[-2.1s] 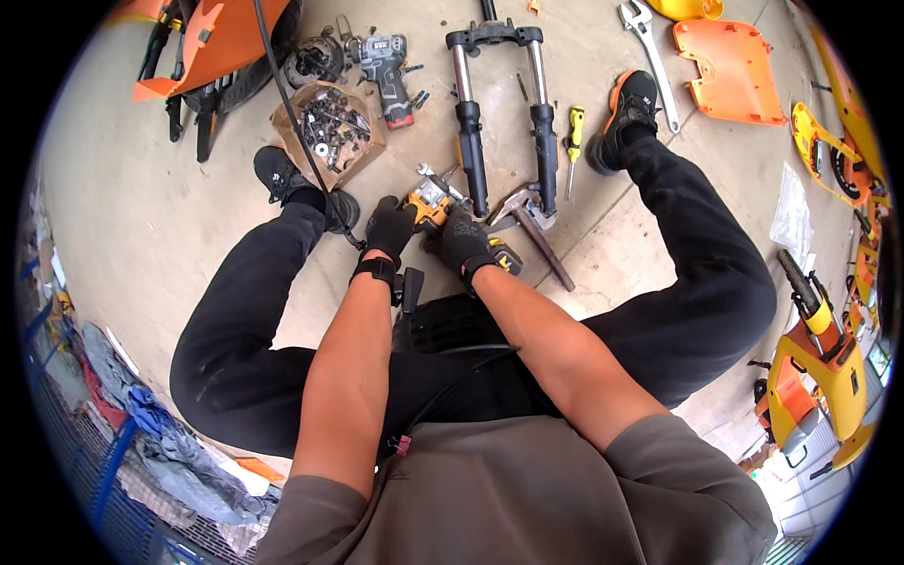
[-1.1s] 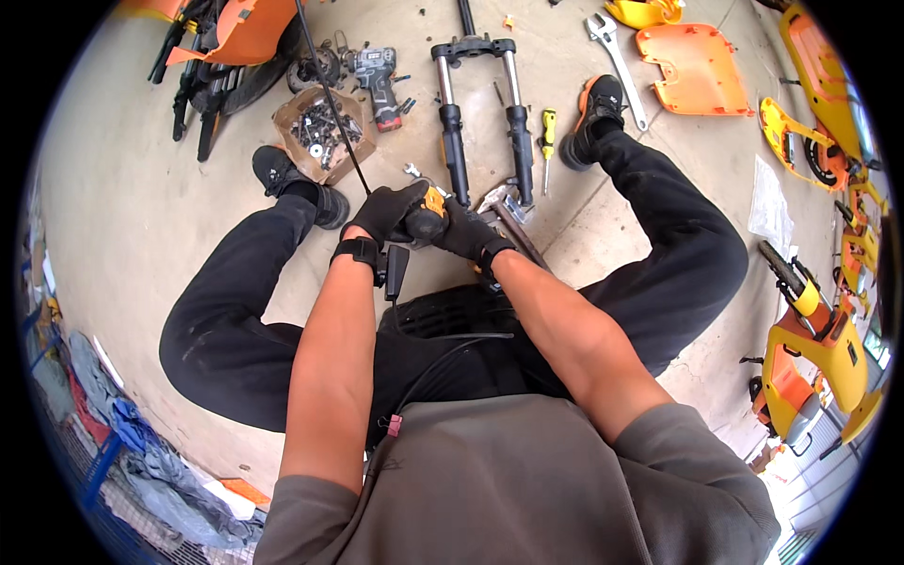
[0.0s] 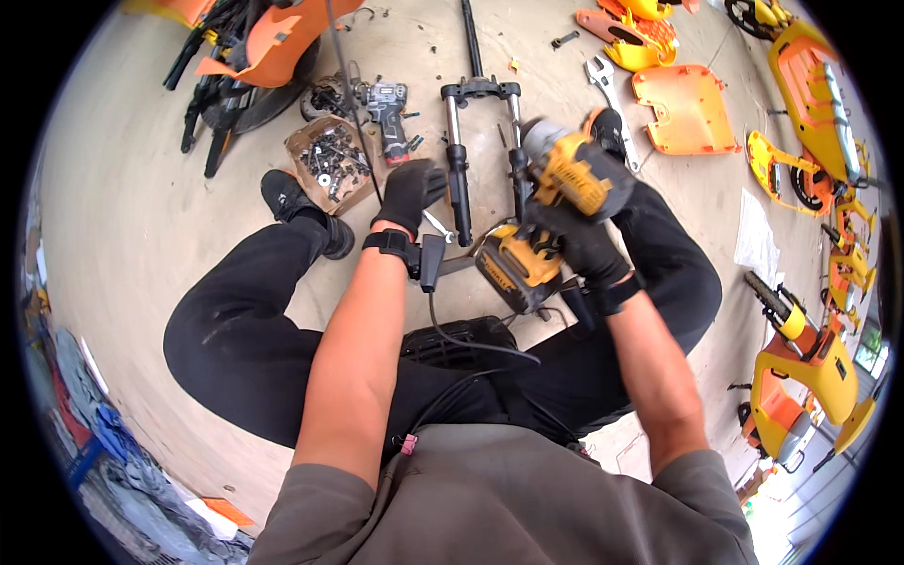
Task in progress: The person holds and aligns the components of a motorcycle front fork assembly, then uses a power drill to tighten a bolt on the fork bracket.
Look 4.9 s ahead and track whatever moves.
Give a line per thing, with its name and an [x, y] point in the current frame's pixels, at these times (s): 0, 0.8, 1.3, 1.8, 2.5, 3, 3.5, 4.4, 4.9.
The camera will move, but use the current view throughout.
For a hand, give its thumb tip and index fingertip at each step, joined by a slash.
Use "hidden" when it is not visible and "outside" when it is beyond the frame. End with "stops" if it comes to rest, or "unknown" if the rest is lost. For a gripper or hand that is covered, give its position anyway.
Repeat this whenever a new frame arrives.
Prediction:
yellow DeWalt impact driver: [558, 205] [633, 181] [616, 176] [600, 174] [579, 167] [578, 168] [573, 171] [570, 171] [534, 122]
left hand: [430, 161]/[441, 161] [422, 149]/[422, 147] [425, 149]/[424, 148] [416, 135]/[410, 128] [485, 84]/[504, 89] [487, 85]/[504, 84] [491, 85]/[505, 82] [494, 94]/[504, 96] [472, 98]/[483, 97]
right hand: [537, 211]/[536, 184] [605, 158]/[600, 149] [581, 162]/[581, 150] [564, 161]/[564, 148] [546, 158]/[548, 149] [545, 161]/[547, 149] [541, 167]/[543, 150] [541, 167]/[544, 150] [515, 133]/[513, 123]

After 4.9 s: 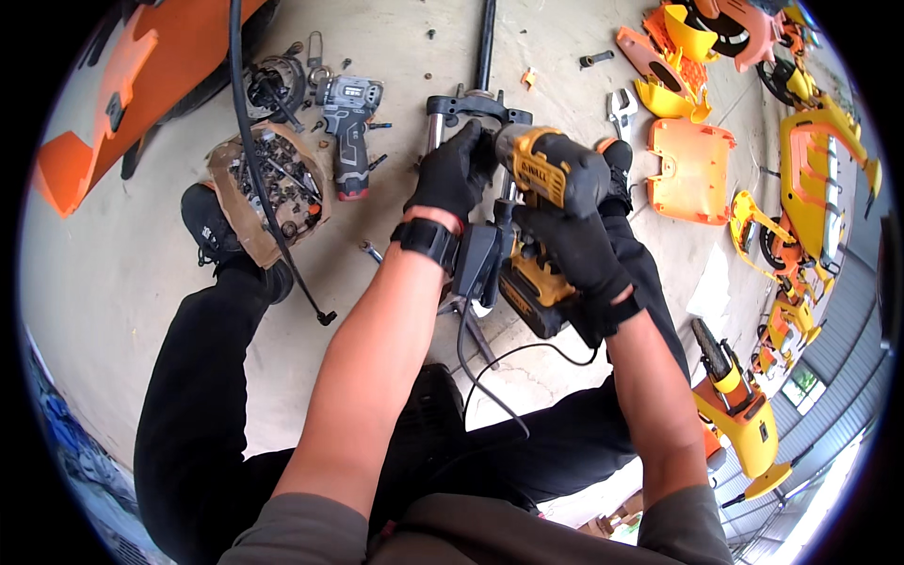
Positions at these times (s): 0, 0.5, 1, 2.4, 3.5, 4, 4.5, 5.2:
yellow DeWalt impact driver: [545, 191] [513, 122] [512, 110] [557, 166] [583, 178] stops
motorcycle front fork assembly: [479, 107] [471, 102] [462, 102] [476, 107] [482, 107] [475, 106] [497, 100] [566, 161]
left hand: [469, 126]/[484, 126] [458, 95]/[456, 96] [428, 64]/[457, 90] [407, 137]/[407, 137] [453, 123]/[433, 106] [451, 112]/[425, 127] [450, 95]/[449, 112] [419, 111]/[459, 119]
right hand: [522, 216]/[521, 192] [498, 147]/[499, 147] [500, 140]/[494, 137] [533, 189]/[538, 183] [521, 133]/[532, 110] [506, 119]/[509, 115] [510, 126]/[530, 122] [584, 223]/[619, 176]

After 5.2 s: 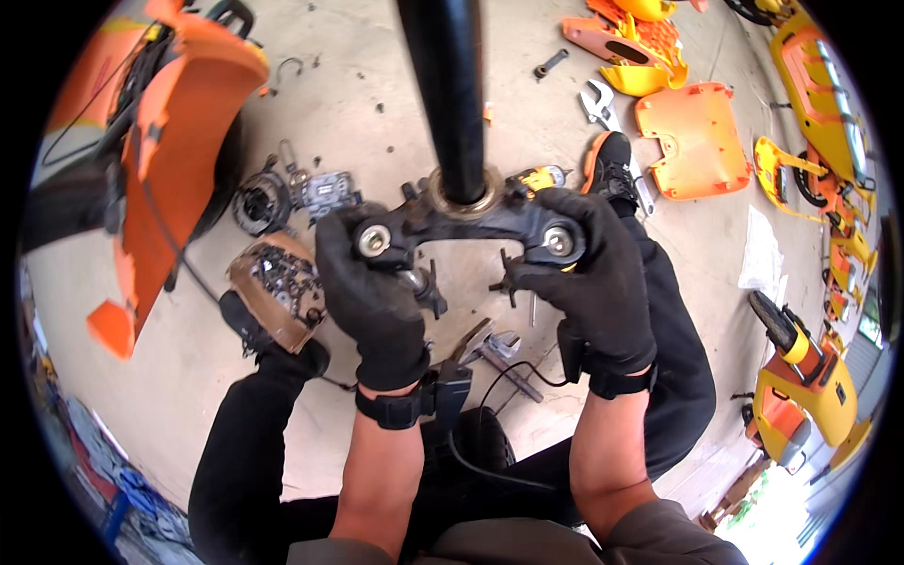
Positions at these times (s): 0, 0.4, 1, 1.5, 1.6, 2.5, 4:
motorcycle front fork assembly: [466, 222] [438, 223] [453, 283] [459, 287] [459, 279] [420, 282] [476, 281]
dark bolt with blue tip: hidden hidden hidden hidden hidden [306, 247] [369, 237]
left hand: [329, 227]/[369, 216] [324, 220]/[342, 225] [327, 258]/[351, 279] [343, 271]/[367, 282] [349, 268]/[366, 268] [324, 261]/[327, 267] [388, 253]/[388, 267]
right hand: [515, 271]/[545, 206] [497, 280]/[520, 202] [510, 326]/[543, 258] [520, 336]/[561, 266] [516, 338]/[555, 267] [479, 335]/[511, 255] [504, 328]/[549, 244]

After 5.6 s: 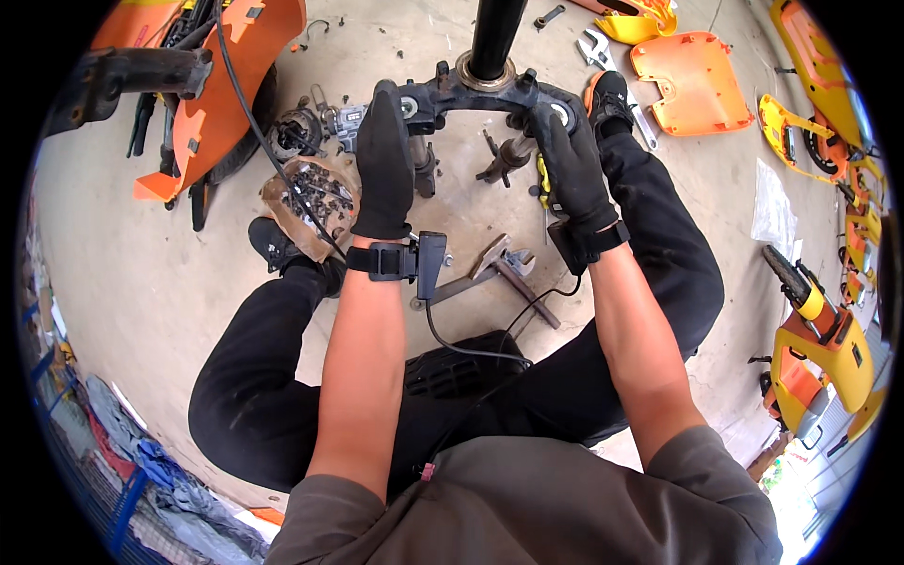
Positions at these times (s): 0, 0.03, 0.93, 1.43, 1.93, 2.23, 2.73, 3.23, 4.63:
motorcycle front fork assembly: [483, 96] [482, 94] [449, 95] [425, 84] [450, 106] [478, 136] [457, 149] [439, 141] [409, 138]
left hand: [382, 99]/[410, 93] [381, 97]/[411, 92] [381, 101]/[401, 100] [383, 124]/[370, 102] [399, 163]/[400, 136] [462, 202]/[449, 178] [472, 216]/[448, 192] [474, 210]/[449, 184] [432, 196]/[424, 176]
right hand: [545, 114]/[538, 97] [544, 111]/[538, 95] [509, 117]/[498, 92] [494, 63]/[483, 60] [506, 84]/[490, 76] [530, 122]/[513, 100] [490, 94]/[463, 74] [457, 77]/[431, 65] [447, 128]/[462, 81]

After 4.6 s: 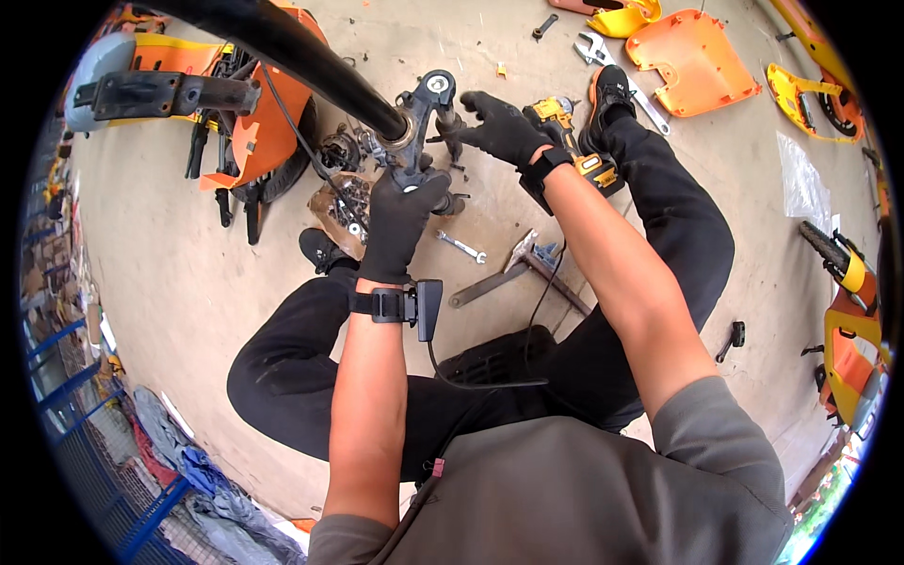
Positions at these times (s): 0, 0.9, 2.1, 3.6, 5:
motorcycle front fork assembly: [418, 136] [415, 132] [416, 133] [399, 130] [407, 135]
left hand: [441, 180]/[435, 167] [441, 176]/[432, 164] [444, 172]/[432, 157] [396, 151]/[418, 150] [394, 157]/[404, 143]
right hand: [458, 132]/[466, 93] [436, 136]/[447, 119] [420, 183]/[408, 150] [450, 179]/[449, 167] [450, 186]/[451, 172]

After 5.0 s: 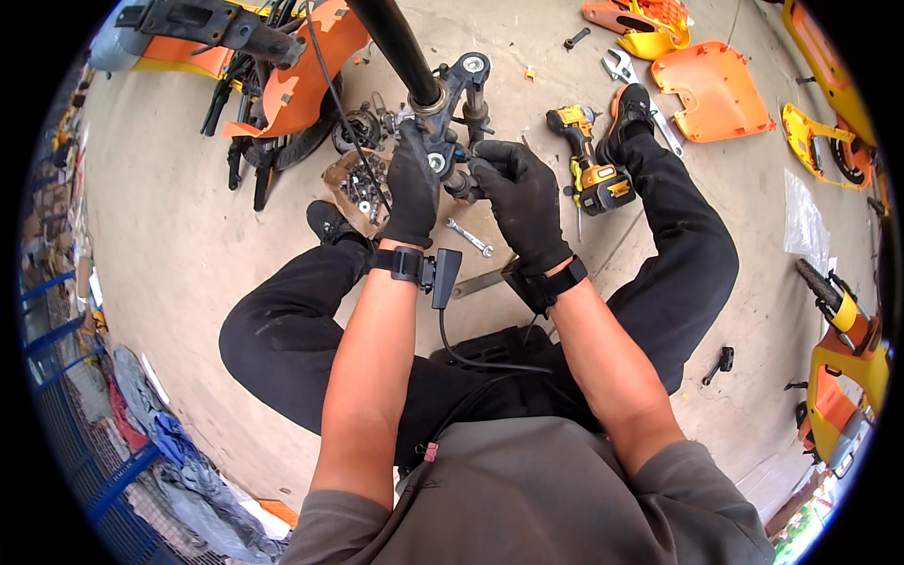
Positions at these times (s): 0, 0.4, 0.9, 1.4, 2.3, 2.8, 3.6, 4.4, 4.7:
motorcycle front fork assembly: [444, 113] [445, 113] [444, 113] [442, 111] [424, 112] [422, 127] [429, 100] [421, 103] [433, 105]
dark bolt with blue tip: hidden hidden hidden hidden hidden hidden [480, 169] [462, 145] [462, 152]
left hand: [428, 131]/[437, 121] [417, 132]/[443, 128] [406, 128]/[443, 130] [428, 133]/[436, 131] [435, 152]/[407, 126] [438, 175]/[398, 134] [420, 138]/[412, 126] [426, 145]/[408, 126] [417, 131]/[420, 121]
right hand: [480, 167]/[481, 154] [473, 161]/[476, 148] [473, 166]/[472, 151] [469, 164]/[473, 151] [514, 164]/[514, 168] [475, 165]/[479, 158] [487, 177]/[484, 168] [472, 162]/[471, 151] [472, 166]/[471, 156]

